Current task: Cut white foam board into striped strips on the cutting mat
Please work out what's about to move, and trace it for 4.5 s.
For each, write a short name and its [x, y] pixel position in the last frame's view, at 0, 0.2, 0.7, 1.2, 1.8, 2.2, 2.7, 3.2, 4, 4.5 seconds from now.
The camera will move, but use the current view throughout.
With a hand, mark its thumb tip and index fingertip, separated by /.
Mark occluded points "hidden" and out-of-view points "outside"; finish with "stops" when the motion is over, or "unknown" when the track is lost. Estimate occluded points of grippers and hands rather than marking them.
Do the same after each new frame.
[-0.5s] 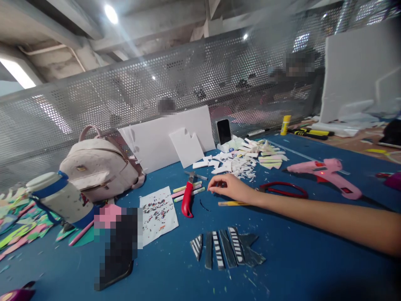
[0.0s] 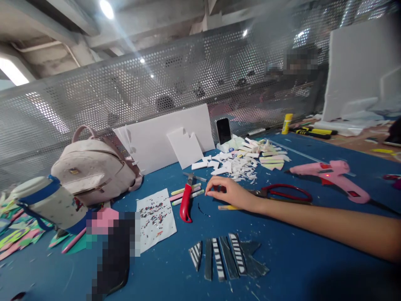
right hand: [208, 193]/[208, 196] [207, 194]/[207, 198] [207, 197]/[207, 201] [208, 198]/[207, 201] [208, 198]/[207, 202] [208, 199]/[207, 203] [208, 200]/[207, 203] [207, 200]/[207, 203] [208, 221]/[210, 226] [207, 224]/[210, 228]

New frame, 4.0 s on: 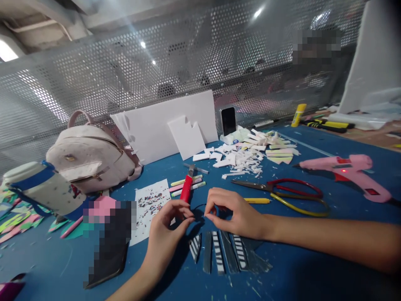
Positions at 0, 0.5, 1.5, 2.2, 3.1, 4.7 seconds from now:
left hand: [192, 217]/[188, 207] [196, 224]/[193, 212] [195, 223]/[193, 212] [194, 222]/[193, 211] [193, 222]/[194, 213] [197, 223]/[203, 223]
right hand: [209, 214]/[211, 219] [207, 217]/[210, 222] [208, 218]/[210, 222] [207, 219]/[211, 222] [209, 217]/[210, 221] [211, 209]/[210, 211]

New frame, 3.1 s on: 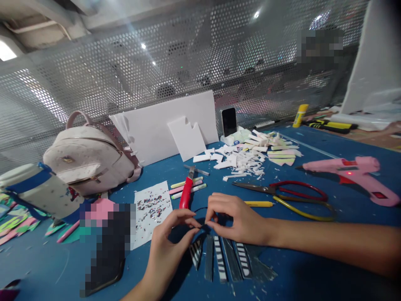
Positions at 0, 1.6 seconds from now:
left hand: [194, 227]/[195, 217] [198, 228]/[204, 228]
right hand: [210, 222]/[212, 226] [213, 213]/[212, 215]

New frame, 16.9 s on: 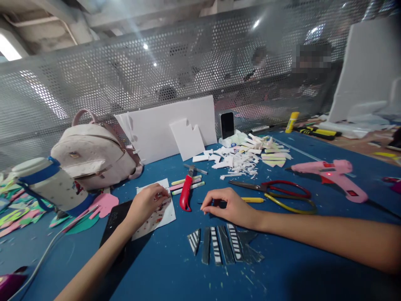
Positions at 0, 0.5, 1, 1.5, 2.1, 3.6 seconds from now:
left hand: [166, 196]/[168, 198] [167, 196]/[168, 199] [166, 196]/[169, 198] [169, 197]/[169, 198] [194, 215]/[192, 211] [198, 219]/[198, 223]
right hand: [203, 209]/[203, 212] [203, 209]/[203, 212] [203, 209]/[203, 213] [203, 206]/[205, 210] [206, 214]/[209, 218] [206, 220]/[206, 223]

